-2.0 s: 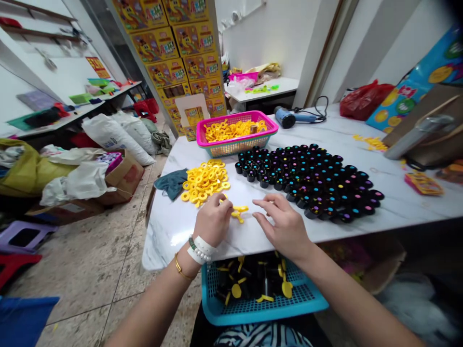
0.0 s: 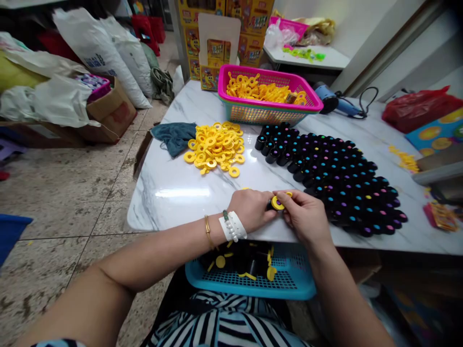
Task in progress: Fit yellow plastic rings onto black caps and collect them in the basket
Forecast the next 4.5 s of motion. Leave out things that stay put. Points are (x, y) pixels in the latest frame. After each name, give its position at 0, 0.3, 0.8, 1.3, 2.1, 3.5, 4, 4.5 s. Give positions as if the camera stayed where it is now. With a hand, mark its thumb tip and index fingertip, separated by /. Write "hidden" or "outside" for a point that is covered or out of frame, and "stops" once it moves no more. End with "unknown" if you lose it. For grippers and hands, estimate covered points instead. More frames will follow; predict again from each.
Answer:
yellow plastic ring: hidden hidden hidden hidden hidden (263, 221) (319, 238) (312, 248)
left hand: (277, 211)/(273, 203) (282, 203)/(275, 214) (275, 199)/(281, 205) (280, 212)/(277, 202) (282, 215)/(276, 202) (263, 214)/(271, 210) (332, 225)/(322, 210) (297, 213)/(295, 203)
right hand: (278, 192)/(274, 196) (280, 194)/(272, 192) (279, 200)/(272, 187) (292, 198)/(277, 197) (272, 203)/(266, 202) (272, 241)/(272, 223) (306, 239)/(309, 239) (317, 251)/(317, 252)

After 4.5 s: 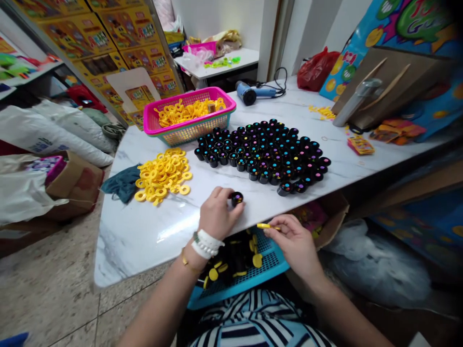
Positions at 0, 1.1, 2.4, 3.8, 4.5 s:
yellow plastic ring: (265, 227) (227, 211) (231, 258) hidden hidden
black cap: (236, 199) (223, 217) (229, 263) hidden hidden
yellow plastic ring: hidden hidden hidden (239, 189) (245, 198)
yellow plastic ring: hidden hidden hidden (234, 204) (208, 190)
left hand: (243, 203)/(239, 196) (223, 207)/(224, 213) (192, 204)/(191, 193) (230, 206)/(232, 200) (213, 200)/(209, 195)
right hand: (267, 228)/(271, 227) (221, 206)/(229, 206) (242, 244)/(240, 245) (238, 211)/(234, 196) (242, 218)/(243, 197)

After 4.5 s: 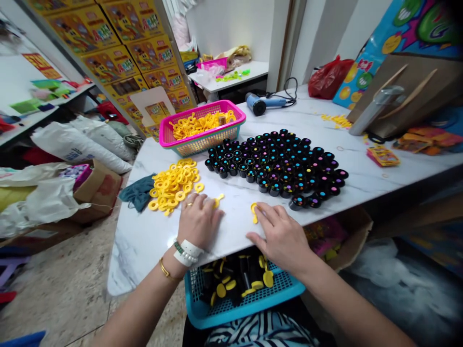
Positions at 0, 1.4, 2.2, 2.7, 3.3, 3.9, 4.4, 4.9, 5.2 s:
yellow plastic ring: (255, 211) (237, 225) (237, 229) (244, 233) hidden hidden hidden hidden hidden
black cap: hidden (233, 230) (235, 234) (242, 238) hidden hidden hidden hidden hidden
yellow plastic ring: (216, 201) (205, 205) (205, 205) (205, 205) (227, 223) (333, 219) (315, 214) (266, 219) (268, 216)
black cap: hidden hidden hidden hidden hidden hidden (278, 208) (259, 218) (262, 219)
left hand: (221, 211)/(218, 206) (241, 233)/(240, 227) (244, 237)/(242, 228) (246, 243)/(241, 233) (226, 229)/(224, 218) (303, 213)/(289, 200) (280, 213)/(275, 206) (263, 225)/(261, 216) (264, 226)/(262, 218)
right hand: (251, 232)/(252, 210) (232, 221)/(242, 223) (231, 220)/(243, 223) (235, 243)/(240, 235) (253, 257)/(254, 236) (325, 213)/(326, 209) (312, 205)/(310, 205) (269, 215)/(266, 209) (265, 209)/(261, 207)

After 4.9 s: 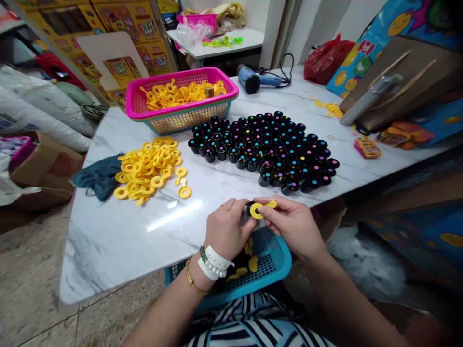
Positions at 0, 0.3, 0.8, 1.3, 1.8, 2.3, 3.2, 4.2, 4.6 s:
yellow plastic ring: (184, 192) (184, 192) (184, 192) (184, 192) (184, 192) (184, 192) (184, 192) (236, 217) (269, 217)
left hand: (253, 217)/(251, 206) (254, 217)/(252, 208) (255, 217)/(252, 209) (255, 207)/(255, 210) (261, 219)/(260, 203) (260, 218)/(258, 203) (255, 220)/(252, 211) (232, 224)/(233, 226) (271, 195)/(257, 188)
right hand: (263, 207)/(258, 200) (258, 201)/(253, 198) (256, 200)/(253, 199) (257, 201)/(253, 197) (269, 198)/(256, 201) (250, 205)/(247, 209) (252, 212)/(243, 200) (252, 235)/(246, 215) (270, 219)/(263, 219)

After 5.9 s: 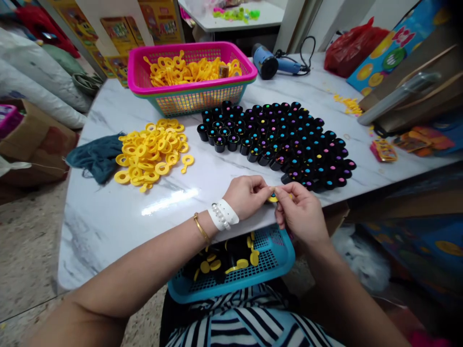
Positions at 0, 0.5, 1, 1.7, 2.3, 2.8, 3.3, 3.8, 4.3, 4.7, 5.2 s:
yellow plastic ring: (273, 198) (270, 199) (272, 200) (271, 199) (270, 199) (269, 200) (265, 204) (238, 270) (261, 269) hidden hidden
black cap: hidden (264, 200) (264, 201) (263, 200) (262, 202) (262, 204) (260, 210) (228, 278) hidden hidden hidden
yellow plastic ring: hidden hidden hidden hidden hidden hidden hidden hidden hidden (234, 191) (320, 205)
left hand: (273, 190)/(268, 199) (267, 209)/(270, 202) (270, 209)/(270, 200) (274, 207)/(271, 200) (275, 210)/(273, 197) (272, 209)/(271, 206) (262, 212)/(261, 205) (166, 179)/(160, 173) (170, 184)/(168, 176) (233, 187)/(239, 175) (301, 200)/(297, 189)
right hand: (274, 189)/(276, 197) (274, 192)/(276, 197) (274, 195)/(275, 194) (272, 200)/(276, 200) (275, 203)/(276, 197) (270, 197)/(279, 200) (253, 209)/(257, 200) (235, 272)/(228, 259) (269, 235)/(258, 232) (278, 222)/(265, 212) (320, 215)/(322, 216)

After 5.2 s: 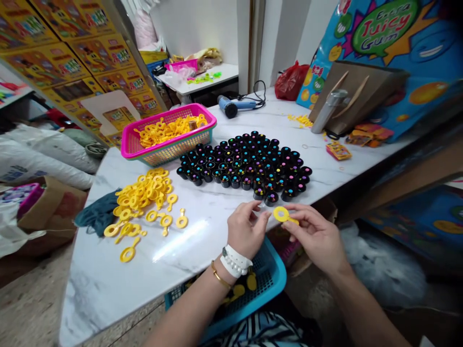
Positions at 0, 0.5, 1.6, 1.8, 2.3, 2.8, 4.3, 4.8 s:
yellow plastic ring: (282, 214) (269, 223) (239, 226) (236, 233) (231, 225) (230, 225) (230, 225) (238, 275)
black cap: hidden (251, 209) (231, 227) (230, 228) (228, 229) (226, 229) (227, 228) (232, 276)
left hand: (267, 213)/(263, 204) (257, 214)/(249, 206) (232, 235)/(230, 221) (232, 234)/(230, 222) (232, 234)/(231, 226) (231, 236)/(231, 223) (234, 232)/(234, 224) (205, 262)/(202, 234)
right hand: (283, 223)/(287, 224) (268, 228)/(261, 233) (242, 226)/(242, 224) (241, 240)/(242, 235) (226, 216)/(233, 219) (227, 218)/(236, 223) (221, 224)/(228, 222) (233, 270)/(239, 265)

